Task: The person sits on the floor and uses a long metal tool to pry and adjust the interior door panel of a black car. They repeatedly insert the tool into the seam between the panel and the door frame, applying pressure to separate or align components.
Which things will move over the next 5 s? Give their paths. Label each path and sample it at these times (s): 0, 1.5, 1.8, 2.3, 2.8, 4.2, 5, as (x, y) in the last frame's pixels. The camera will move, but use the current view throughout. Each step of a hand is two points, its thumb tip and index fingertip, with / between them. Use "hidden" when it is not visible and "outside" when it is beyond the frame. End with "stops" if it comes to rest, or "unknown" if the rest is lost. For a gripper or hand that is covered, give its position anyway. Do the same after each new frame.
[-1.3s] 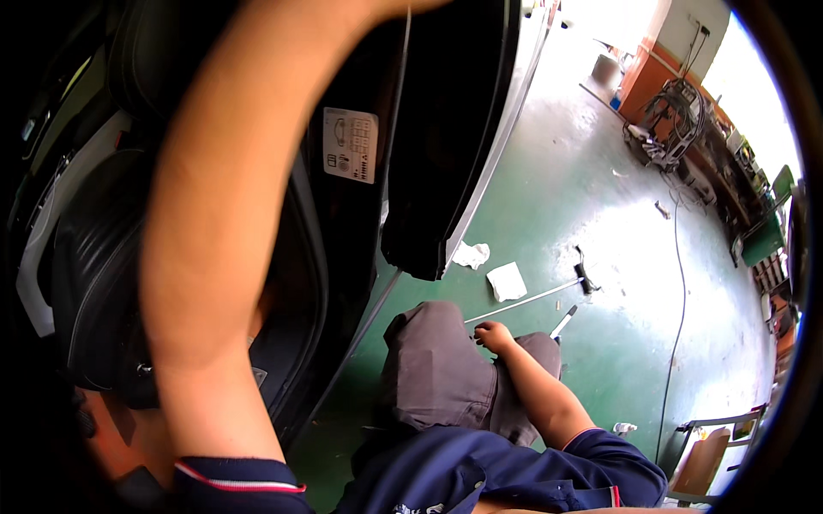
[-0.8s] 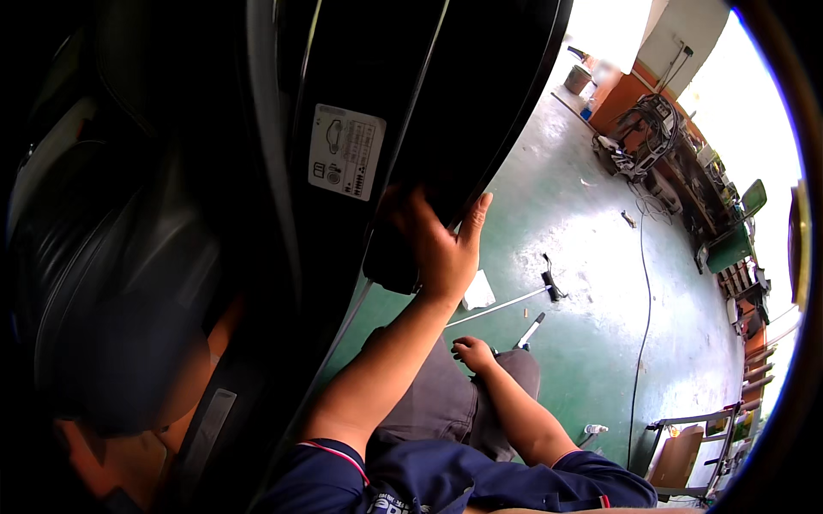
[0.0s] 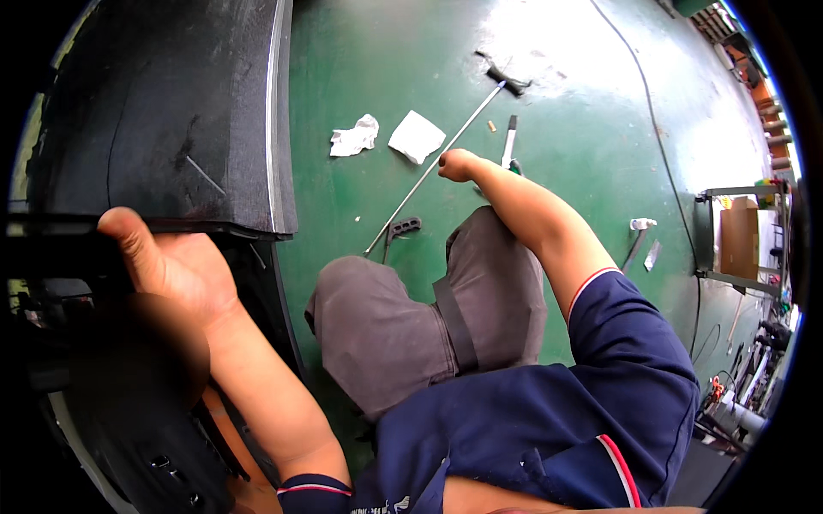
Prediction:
long metal rod with black T-handle: (437, 162) (399, 188) (408, 229) (405, 250) (405, 254) (393, 337) (368, 308)
left hand: (101, 232)/(103, 177) (147, 200)/(132, 158) (167, 195)/(144, 155) (183, 182)/(156, 159) (160, 191)/(145, 159) (172, 234)/(162, 200) (228, 240)/(241, 213)
right hand: (438, 175)/(440, 169) (403, 204)/(400, 195) (401, 249)/(403, 235) (381, 270)/(404, 260) (357, 265)/(388, 258) (318, 311)/(336, 314) (339, 306)/(357, 306)

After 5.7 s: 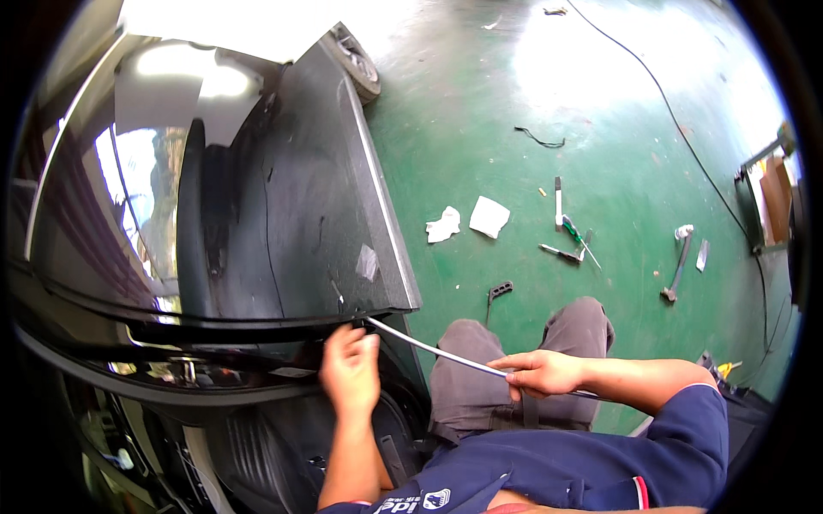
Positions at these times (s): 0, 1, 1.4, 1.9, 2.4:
long metal rod with black T-handle: (495, 373) (515, 424) (607, 379) (643, 456) (218, 391)
left hand: (363, 341)/(351, 329) (308, 367)/(303, 360) (553, 502)/(603, 481) (422, 442)/(459, 446) (194, 459)/(203, 464)
right hand: (511, 380)/(490, 369) (471, 414)/(460, 391) (492, 376)/(477, 347) unknown

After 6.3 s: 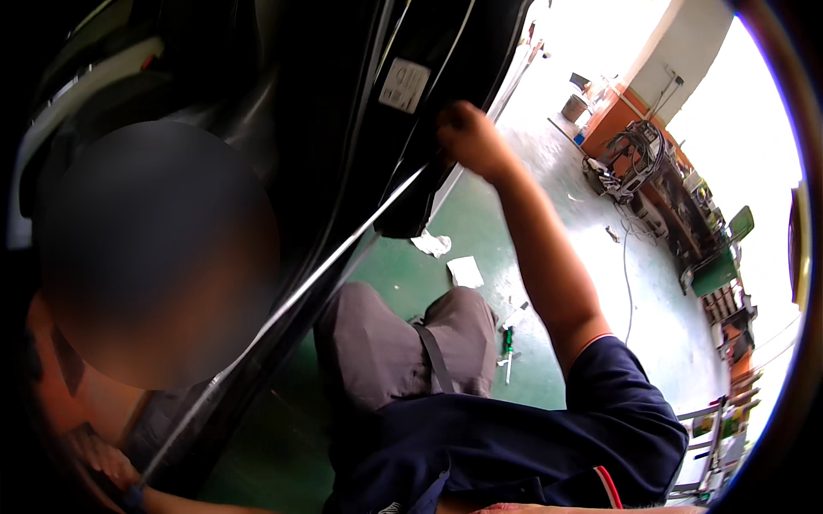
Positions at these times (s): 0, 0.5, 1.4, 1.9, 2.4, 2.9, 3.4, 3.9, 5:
long metal rod with black T-handle: (293, 298) (313, 259) (288, 299) (292, 304) (270, 293) (246, 263) (212, 205) (286, 264) (344, 261)
right hand: (438, 132)/(441, 129) (446, 134)/(436, 122) (401, 177)/(425, 138) (402, 175)/(424, 139) (410, 172)/(428, 136) (411, 169)/(426, 134) (425, 150)/(428, 137) (430, 169)/(415, 168) (392, 188)/(373, 197)

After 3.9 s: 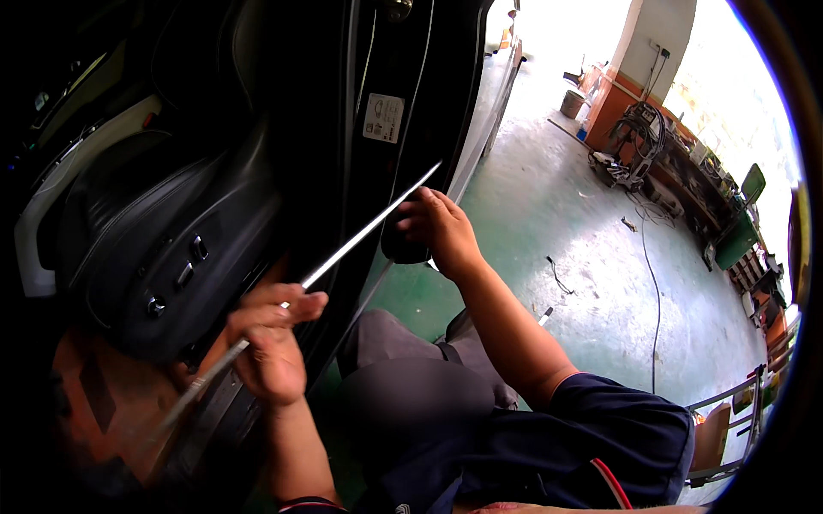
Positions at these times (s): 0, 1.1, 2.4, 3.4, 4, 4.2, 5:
long metal rod with black T-handle: (293, 296) (357, 289) (343, 297) (276, 204) (298, 222) (306, 272) (356, 345)
left hand: (251, 336)/(280, 308) (319, 324)/(338, 301) (328, 315)/(347, 283) (279, 160)/(308, 184) (252, 220)/(284, 209) (266, 290)/(299, 264) (321, 374)/(345, 376)
right hand: (425, 192)/(413, 193) (394, 215)/(378, 226) (414, 184)/(396, 198) (422, 147)/(403, 155) (423, 149)/(396, 163) (422, 172)/(406, 189) (429, 144)/(428, 137)

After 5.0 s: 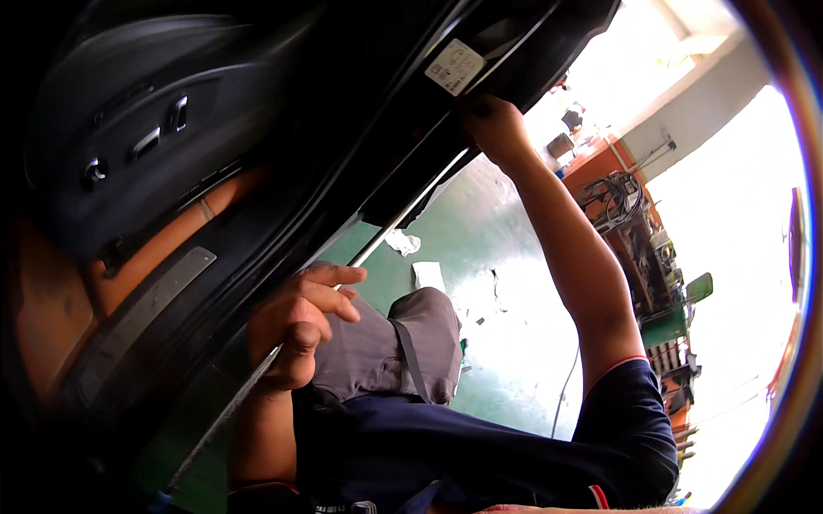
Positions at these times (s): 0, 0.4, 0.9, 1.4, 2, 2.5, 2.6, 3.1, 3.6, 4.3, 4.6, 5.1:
long metal rod with black T-handle: (328, 296) (334, 305) (302, 179) (271, 249) (271, 195) (401, 27) outside (323, 152) (300, 231) (348, 254) (341, 254) (333, 239)
left hand: (307, 323)/(323, 331) (307, 365)/(291, 374) (74, 126)/(195, 241) (44, 295)/(159, 359) (66, 180)/(198, 253) unknown
right hand: (467, 118)/(465, 112) (476, 118)/(478, 108) (486, 123)/(479, 116) (479, 132)/(477, 121) (489, 138)/(491, 130) (489, 139)/(488, 129) (488, 140)/(486, 130) (482, 146)/(473, 131) (438, 163)/(453, 146) (414, 167)/(406, 175) (411, 167)/(403, 176) (409, 160)/(402, 171)

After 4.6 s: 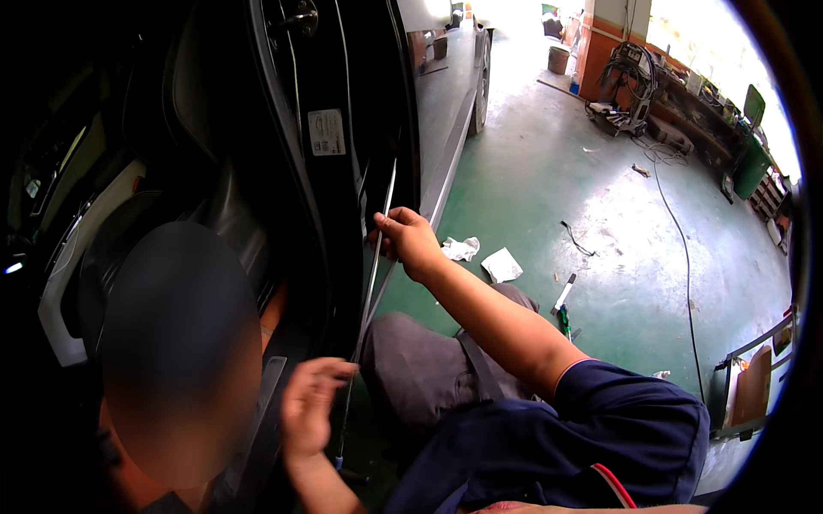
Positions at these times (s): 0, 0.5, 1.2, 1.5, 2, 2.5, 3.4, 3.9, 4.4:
long metal rod with black T-handle: (365, 315) (349, 309) (320, 303) (303, 315) (294, 317) (281, 335) (277, 285) (264, 281) (270, 327)
left hand: (325, 376)/(340, 367) (262, 451)/(263, 440) (184, 488)/(192, 477) (169, 503)/(182, 501) (149, 504)/(165, 502) (131, 504)/(152, 503) unknown
right hand: (377, 215)/(379, 224) (369, 212)/(372, 223) (353, 207)/(357, 220) (348, 209)/(350, 226) (352, 194)/(349, 207) (352, 194)/(347, 209) (353, 178)/(347, 194) (365, 163)/(355, 180) (386, 157)/(379, 178)

